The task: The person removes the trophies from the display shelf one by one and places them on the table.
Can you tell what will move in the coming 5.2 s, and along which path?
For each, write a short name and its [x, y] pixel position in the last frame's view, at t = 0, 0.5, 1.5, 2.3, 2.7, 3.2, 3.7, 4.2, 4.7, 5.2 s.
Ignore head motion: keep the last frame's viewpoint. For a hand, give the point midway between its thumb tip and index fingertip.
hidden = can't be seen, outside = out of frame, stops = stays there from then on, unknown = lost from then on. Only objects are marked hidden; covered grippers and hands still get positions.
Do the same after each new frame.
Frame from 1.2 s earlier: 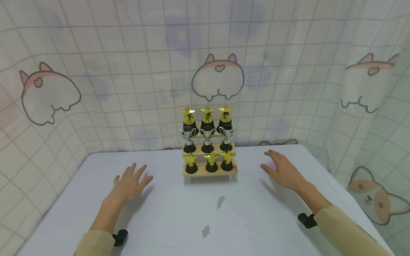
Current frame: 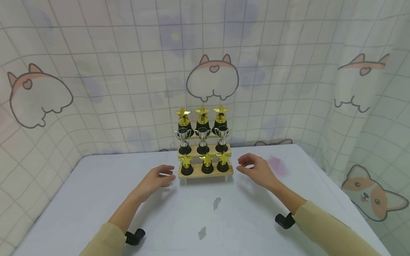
small gold star trophy: [223, 163] [223, 163] [223, 163] [223, 164] [224, 164] [221, 167] [216, 175] [206, 186] [197, 191] [191, 195]
right hand: [236, 163] [230, 162] [223, 164] [223, 164] [223, 165] [220, 168] [216, 175] [206, 186] [198, 192] [193, 195]

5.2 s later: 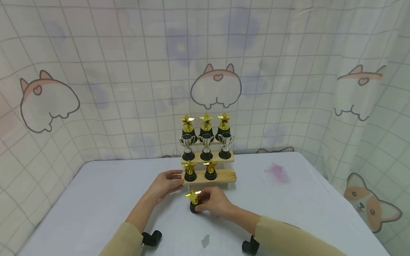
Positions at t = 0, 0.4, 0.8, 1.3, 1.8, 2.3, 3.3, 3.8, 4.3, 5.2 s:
right hand: [196, 201] [195, 200] [193, 198] [193, 197] [200, 196] [209, 189] [213, 171] stops

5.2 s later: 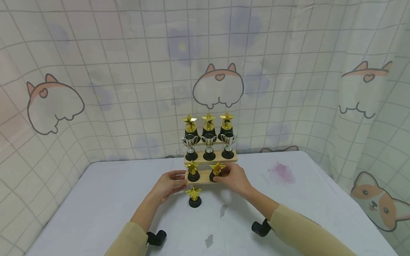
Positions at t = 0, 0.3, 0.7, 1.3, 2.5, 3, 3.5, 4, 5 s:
small gold star trophy: [216, 172] [217, 174] [216, 180] [216, 188] [212, 195] stops
right hand: [214, 171] [216, 175] [215, 180] [214, 188] [211, 196] [212, 195] [215, 194] [222, 185] [205, 172]

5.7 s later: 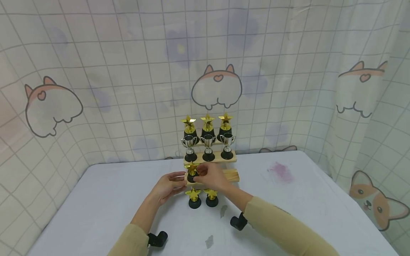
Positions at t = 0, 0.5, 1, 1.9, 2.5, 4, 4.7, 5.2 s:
small gold star trophy: [192, 172] [192, 172] [192, 173] [195, 171] [203, 171] [224, 178] [228, 182] [230, 186]
right hand: [195, 172] [194, 172] [193, 173] [196, 172] [203, 172] [225, 180] [228, 185] [229, 188]

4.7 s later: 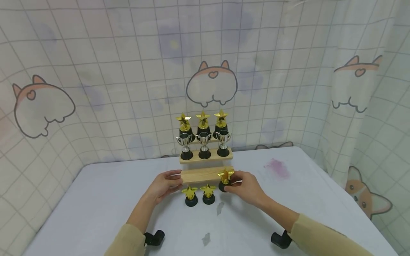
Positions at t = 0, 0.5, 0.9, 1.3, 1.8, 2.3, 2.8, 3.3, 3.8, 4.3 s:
small gold star trophy: [225, 180] [226, 184] [227, 187] [225, 189] stops
right hand: [225, 182] [225, 185] [226, 188] [224, 191] [225, 190] [226, 190] [238, 177] [235, 161] [229, 151] [224, 146]

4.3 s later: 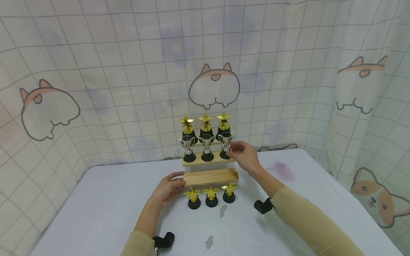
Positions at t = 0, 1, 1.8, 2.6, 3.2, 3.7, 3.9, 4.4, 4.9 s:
silver cup trophy: [226, 146] [225, 146] [229, 146] [230, 155] [226, 167] [221, 180] [218, 185] [209, 199] [203, 208]
right hand: [227, 148] [225, 149] [228, 150] [228, 159] [225, 171] [221, 183] [217, 188] [209, 201] [203, 209]

